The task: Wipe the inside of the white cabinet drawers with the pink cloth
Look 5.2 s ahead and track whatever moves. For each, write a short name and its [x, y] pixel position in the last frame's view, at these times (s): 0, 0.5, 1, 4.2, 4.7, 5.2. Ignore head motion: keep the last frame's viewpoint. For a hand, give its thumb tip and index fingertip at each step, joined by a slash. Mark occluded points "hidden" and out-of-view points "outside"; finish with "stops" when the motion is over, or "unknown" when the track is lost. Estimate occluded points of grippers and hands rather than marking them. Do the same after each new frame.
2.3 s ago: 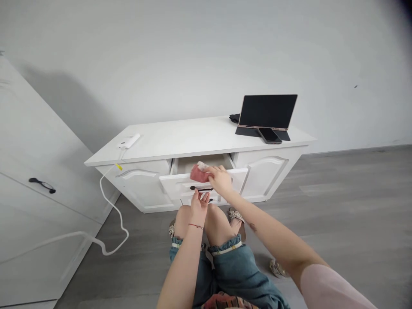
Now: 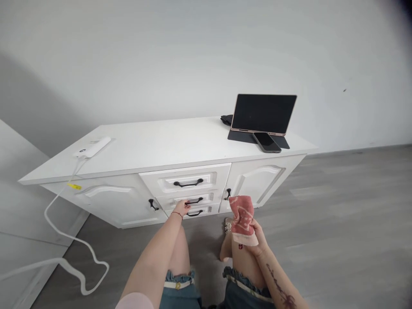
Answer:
pink patterned cloth: hidden [253, 219] [245, 219] hidden [201, 213] [199, 217]
white drawer with black handle: [192, 199] [192, 216] [194, 233] hidden hidden hidden
left hand: [186, 194]/[187, 195] [187, 213]/[189, 213] [193, 234]/[195, 236] unknown

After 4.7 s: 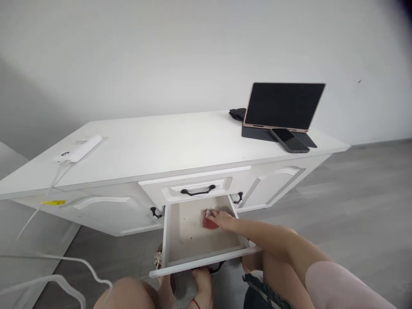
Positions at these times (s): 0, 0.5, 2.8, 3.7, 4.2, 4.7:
pink patterned cloth: [209, 220] [211, 229] [227, 252] [190, 274] [164, 289] [198, 275]
right hand: [221, 225]/[208, 217] [225, 234]/[213, 226] [232, 264]/[226, 258] unknown

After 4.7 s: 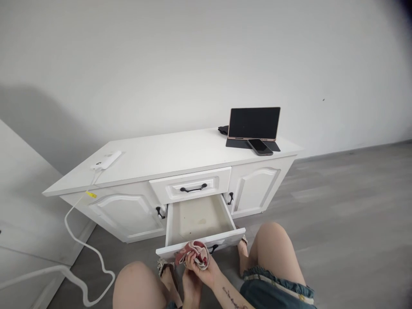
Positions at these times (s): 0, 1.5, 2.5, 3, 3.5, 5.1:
pink patterned cloth: [194, 254] hidden [244, 212] [230, 254] [222, 268] [215, 275]
white drawer with black handle: [206, 242] [198, 215] [196, 205] stops
left hand: [192, 259]/[192, 256] [195, 222]/[193, 221] unknown

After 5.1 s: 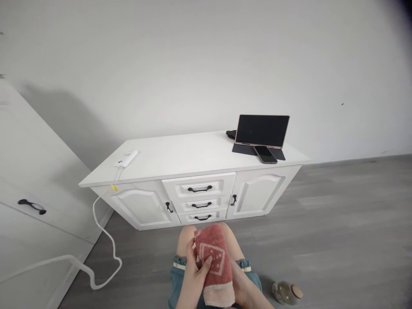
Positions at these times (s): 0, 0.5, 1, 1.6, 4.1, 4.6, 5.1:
pink patterned cloth: [215, 262] [217, 257] [222, 239] [216, 235] [228, 249] [215, 254] [225, 231]
white drawer with black handle: [200, 186] [200, 186] [200, 186] [200, 186] [200, 193] [202, 206] [202, 224]
left hand: [210, 252]/[198, 235] [217, 252]/[215, 250] [217, 237]/[210, 228] [200, 219]/[197, 209] [198, 196]/[197, 199] [199, 212]/[199, 215] [200, 232]/[201, 231]
right hand: [210, 252]/[200, 261] [212, 248]/[204, 257] [220, 237]/[218, 251] [211, 233]/[201, 240] [231, 244]/[222, 262] [220, 257]/[213, 258] [229, 228]/[220, 227]

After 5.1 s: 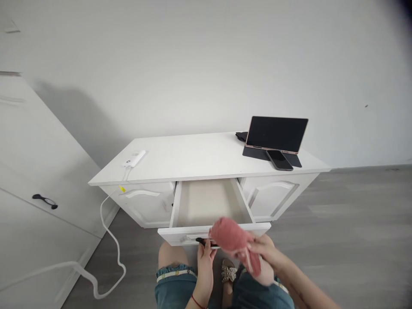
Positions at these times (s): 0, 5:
pink patterned cloth: [238, 245] [220, 217]
right hand: [244, 243]/[233, 239] [230, 218]/[223, 220]

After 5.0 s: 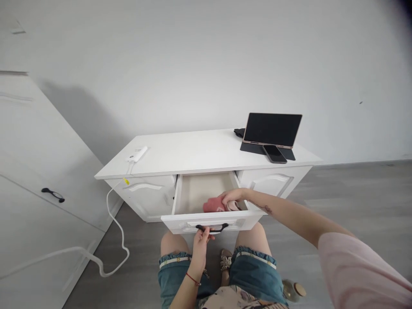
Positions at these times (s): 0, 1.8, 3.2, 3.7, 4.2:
pink patterned cloth: [218, 205] [208, 227] [196, 233] [188, 226] [219, 223]
left hand: [208, 227]/[210, 229] [212, 238]/[210, 235] [192, 242]/[192, 241] [186, 248]/[184, 248] [210, 231]/[208, 226]
right hand: [227, 206]/[220, 208] [215, 237]/[205, 231] [197, 231]/[198, 231] [192, 221]/[190, 220] [222, 219]/[223, 219]

